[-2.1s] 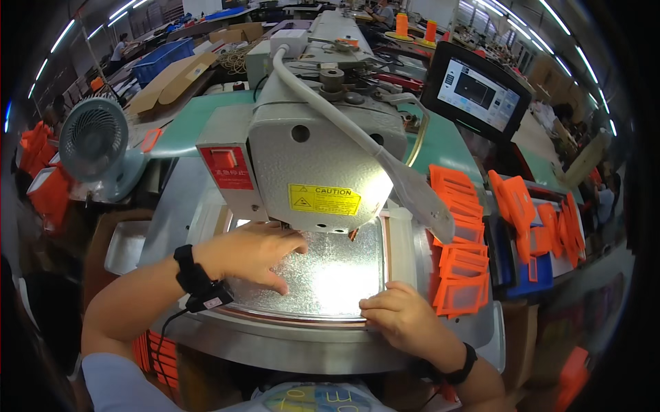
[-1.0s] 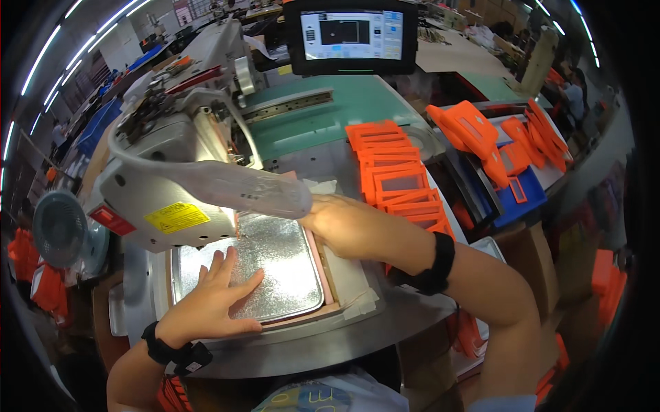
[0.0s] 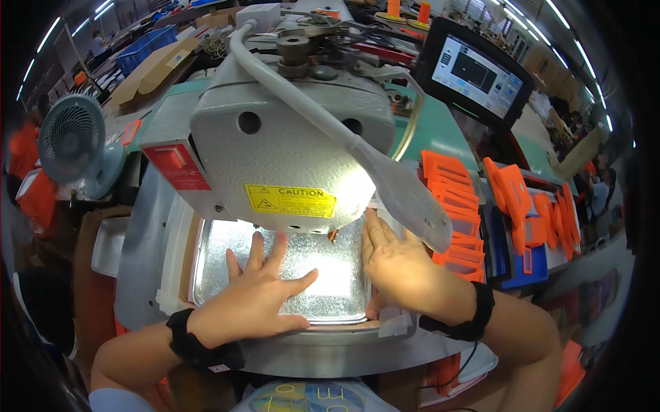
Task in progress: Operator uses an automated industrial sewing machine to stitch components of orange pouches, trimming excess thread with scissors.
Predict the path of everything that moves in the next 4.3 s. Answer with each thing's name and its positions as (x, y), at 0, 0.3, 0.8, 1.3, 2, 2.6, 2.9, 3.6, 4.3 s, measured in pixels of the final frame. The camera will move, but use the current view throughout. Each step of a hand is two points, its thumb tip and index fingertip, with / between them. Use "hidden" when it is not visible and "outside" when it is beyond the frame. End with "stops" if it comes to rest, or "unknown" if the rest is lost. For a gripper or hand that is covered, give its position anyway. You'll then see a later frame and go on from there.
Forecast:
silver foil-lined pouch panel: (280, 270) (283, 267) (282, 265) (282, 260) (282, 260) (279, 258) (262, 259) (255, 237) (264, 233)
left hand: (308, 330)/(311, 279) (311, 326)/(317, 276) (312, 327)/(323, 273) (313, 321)/(324, 268) unknown
right hand: (377, 310)/(373, 230) (378, 310)/(376, 230) (377, 304)/(375, 225) (377, 307)/(375, 222) (372, 315)/(371, 220) (372, 310)/(371, 221) (356, 314)/(357, 226) (342, 294)/(347, 229) (337, 237)/(336, 212)

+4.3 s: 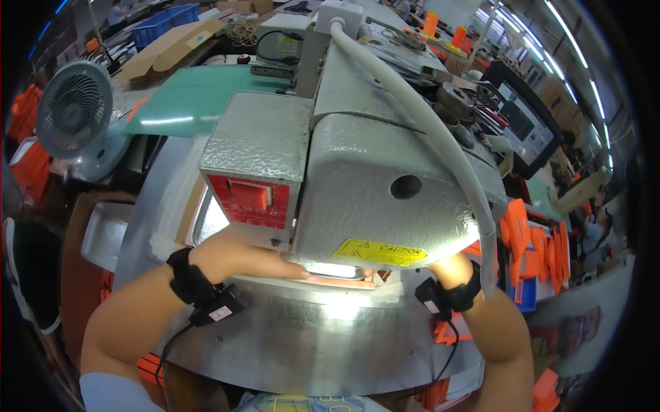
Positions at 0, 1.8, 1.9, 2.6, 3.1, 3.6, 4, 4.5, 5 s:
silver foil-lined pouch panel: (284, 247) (302, 283) (302, 288) hidden hidden (345, 290) (339, 291) (341, 285) (303, 291)
left hand: (304, 275)/(298, 247) (321, 343)/(315, 281) (322, 348)/(319, 290) (312, 349)/(322, 326) (317, 353)/(319, 336) (318, 352)/(318, 332) (311, 356)/(313, 331) (326, 351)/(324, 318) (318, 354)/(311, 321)
right hand: (363, 261)/(359, 233) (381, 337)/(394, 253) (381, 343)/(394, 257) (390, 314)/(397, 262) (399, 305)/(393, 263) (382, 321)/(393, 263) (379, 333)/(395, 262) (377, 334)/(394, 262) (380, 343)/(394, 262)

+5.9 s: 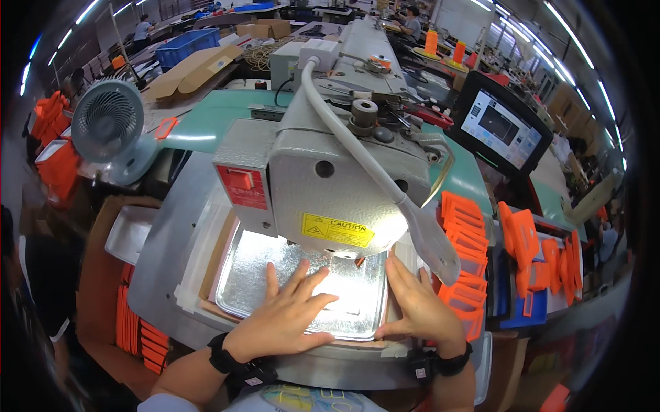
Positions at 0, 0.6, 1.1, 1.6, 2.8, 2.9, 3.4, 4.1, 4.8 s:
silver foil-lined pouch panel: (304, 285) (301, 278) (302, 275) (304, 276) (308, 273) (307, 273) (301, 273) (279, 272) (276, 246)
left hand: (330, 338)/(331, 298) (334, 337)/(336, 290) (335, 335)/(327, 282) (335, 337)/(325, 281) (331, 336)/(320, 279) (331, 336)/(320, 279) (325, 335)/(316, 280) (303, 329)/(300, 276) (298, 301)/(303, 252)
right hand: (372, 344)/(390, 261) (379, 332)/(393, 257) (380, 321)/(393, 255) (417, 278)/(423, 248) (485, 152)/(476, 114) (484, 150)/(476, 111) (488, 145)/(477, 109) (486, 147)/(482, 109) (483, 151)/(482, 108)

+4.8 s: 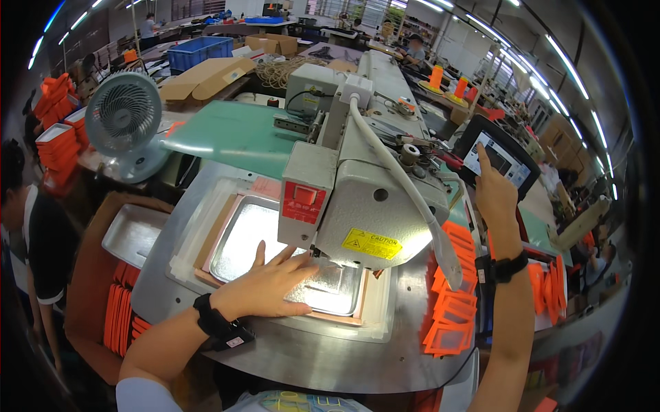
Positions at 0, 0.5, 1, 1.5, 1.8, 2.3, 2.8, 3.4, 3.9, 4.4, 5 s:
silver foil-lined pouch panel: (289, 259) (294, 244) (301, 250) (301, 257) (301, 258) (298, 250) (296, 251) (296, 255) (296, 252) stops
left hand: (307, 311)/(312, 266) (314, 286)/(313, 261) (323, 287)/(321, 261) (321, 288)/(320, 261) (322, 285)/(320, 261) (320, 286)/(314, 259) stops
right hand: (478, 183)/(481, 145) (478, 183)/(481, 145) (479, 182)/(481, 152) (472, 191)/(468, 168) (475, 186)/(469, 159) (478, 185)/(472, 160) (476, 188)/(469, 163) (477, 184)/(470, 159) (478, 184)/(470, 158) (453, 238)/(449, 223) (354, 294)/(370, 291)

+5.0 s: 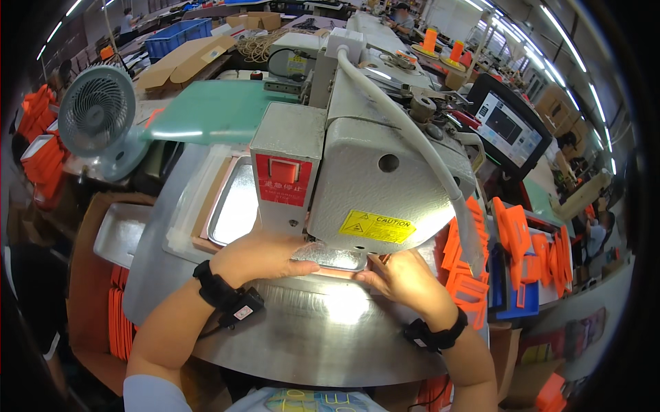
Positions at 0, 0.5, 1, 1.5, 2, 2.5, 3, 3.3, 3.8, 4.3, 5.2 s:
silver foil-lined pouch panel: (287, 232) (282, 233) (285, 233) (288, 232) (288, 226) (295, 242) (292, 241) (286, 240) (295, 238) (296, 239) (298, 248)
left hand: (315, 271)/(311, 245) (317, 270)/(312, 243) (315, 270)/(312, 238) (304, 269)/(309, 229) (310, 269)/(299, 238) (298, 272)/(304, 231) (300, 270)/(298, 236) (300, 269)/(307, 234) (304, 271)/(314, 230) (303, 273)/(308, 234) (305, 275)/(310, 240)
right hand: (357, 278)/(374, 272) (353, 276)/(361, 254) (360, 262)/(367, 238) (363, 259)/(365, 239) (363, 267)/(369, 236) (489, 201)/(502, 169) (507, 184)/(514, 153) (477, 198)/(483, 172) (361, 266)/(361, 234) stops

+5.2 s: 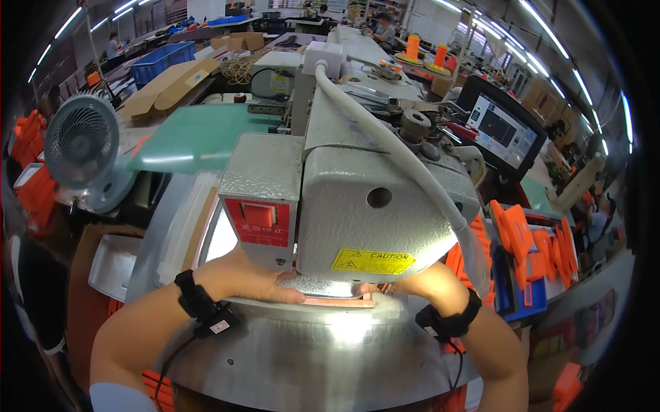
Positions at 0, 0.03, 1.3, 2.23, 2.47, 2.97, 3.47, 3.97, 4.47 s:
silver foil-lined pouch panel: (294, 276) (295, 275) (294, 279) (297, 282) (297, 282) (307, 286) (332, 290) (326, 287) (312, 308)
left hand: (303, 304)/(306, 267) (303, 304)/(306, 267) (307, 302)/(300, 267) (300, 307)/(297, 263) (300, 306)/(298, 259) (308, 301)/(307, 261) (325, 303)/(319, 278) (330, 304)/(326, 272) (324, 364)/(313, 288)
right hand: (358, 292)/(357, 253) (358, 291)/(357, 252) (361, 289)/(360, 253) (367, 286)/(363, 247) (367, 284)/(364, 250) (380, 286)/(378, 261) (388, 295)/(383, 234) (386, 289)/(386, 231) (391, 356)/(399, 284)

